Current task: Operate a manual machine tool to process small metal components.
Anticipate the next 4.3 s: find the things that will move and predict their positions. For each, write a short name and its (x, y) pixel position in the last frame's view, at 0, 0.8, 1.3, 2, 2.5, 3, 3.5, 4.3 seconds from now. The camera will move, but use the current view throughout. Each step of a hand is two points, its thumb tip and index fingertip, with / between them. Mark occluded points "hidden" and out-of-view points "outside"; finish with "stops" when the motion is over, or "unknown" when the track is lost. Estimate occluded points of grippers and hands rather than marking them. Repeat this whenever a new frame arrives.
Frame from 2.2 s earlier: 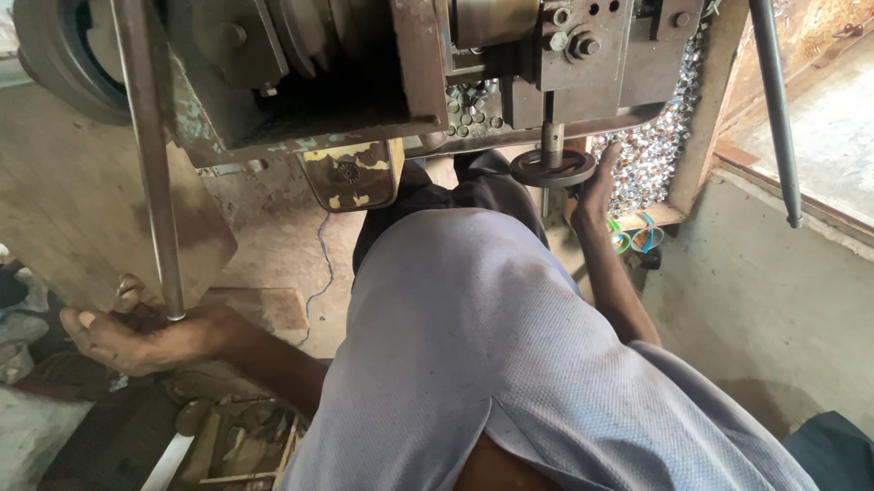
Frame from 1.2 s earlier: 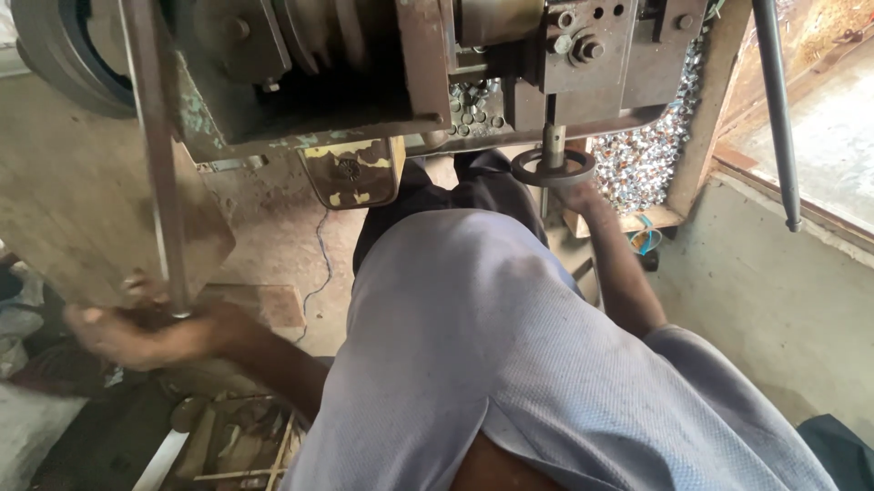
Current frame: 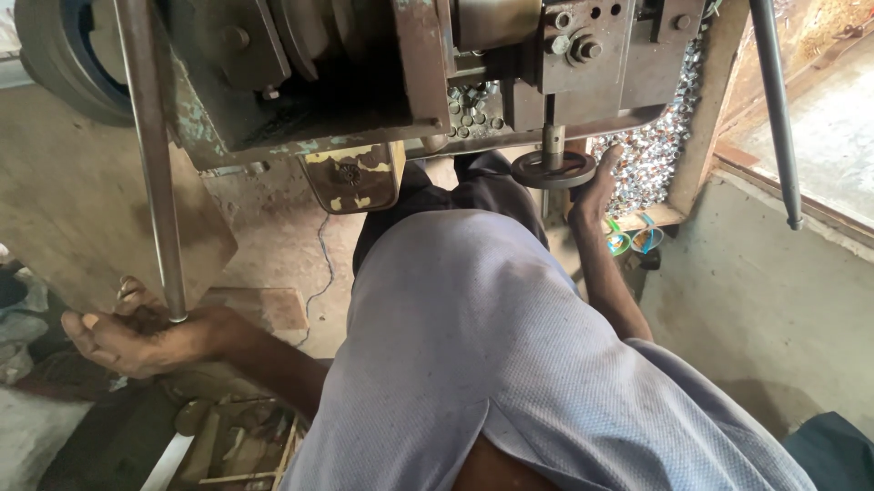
left hand: (139, 302)/(85, 314) (148, 278)/(86, 310) (155, 280)/(82, 319) (129, 309)/(75, 319) (159, 287)/(90, 318) (131, 295)/(83, 311) (168, 296)/(111, 332) (146, 291)/(75, 319)
right hand: (622, 151)/(572, 159) (573, 201)/(557, 206) (515, 185)/(515, 173) (605, 157)/(565, 157) (617, 152)/(566, 161) (527, 175)/(521, 174) (545, 176)/(531, 171) (592, 165)/(556, 171)

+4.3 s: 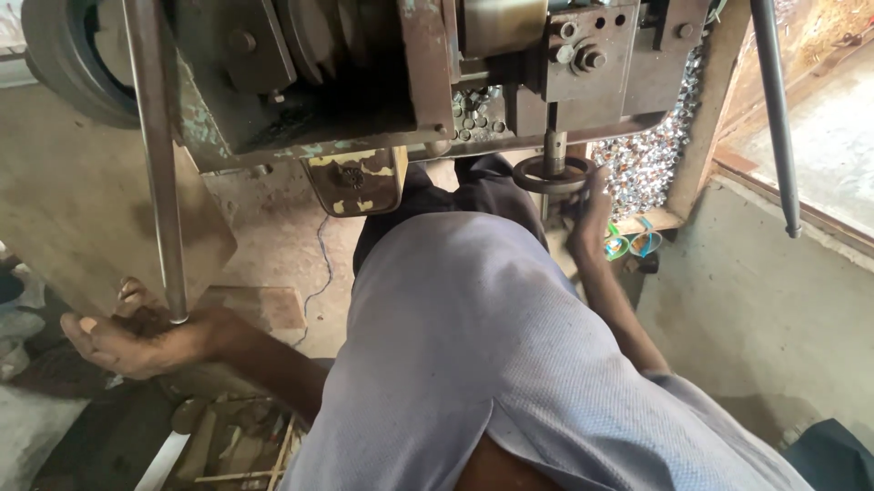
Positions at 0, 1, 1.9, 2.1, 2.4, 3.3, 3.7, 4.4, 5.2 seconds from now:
left hand: (151, 288)/(80, 315) (136, 296)/(92, 317) (132, 308)/(85, 320) (143, 291)/(87, 321) (144, 299)/(88, 319) (151, 292)/(92, 315) (164, 285)/(106, 320) (152, 295)/(82, 319) (157, 296)/(91, 319)
right hand: (595, 169)/(559, 174) (524, 186)/(516, 180) (567, 203)/(549, 207) (529, 190)/(528, 178) (610, 160)/(569, 162) (510, 182)/(513, 183) (534, 201)/(524, 199) (539, 184)/(533, 168) (621, 159)/(568, 162)

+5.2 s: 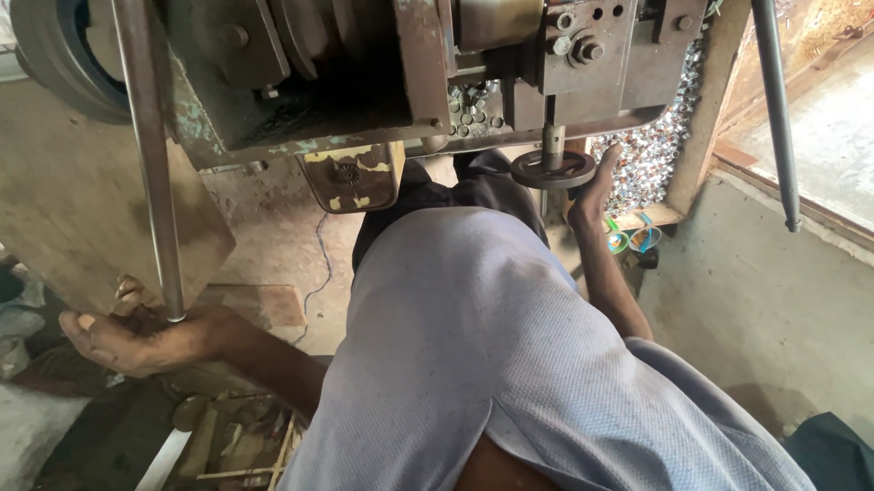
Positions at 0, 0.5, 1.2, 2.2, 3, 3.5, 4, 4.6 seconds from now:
right hand: (621, 150)/(568, 154) (554, 168)/(550, 171) (516, 191)/(515, 173) (624, 149)/(570, 156) (577, 198)/(559, 205) (522, 192)/(517, 171) (531, 196)/(525, 188) (621, 151)/(568, 158)

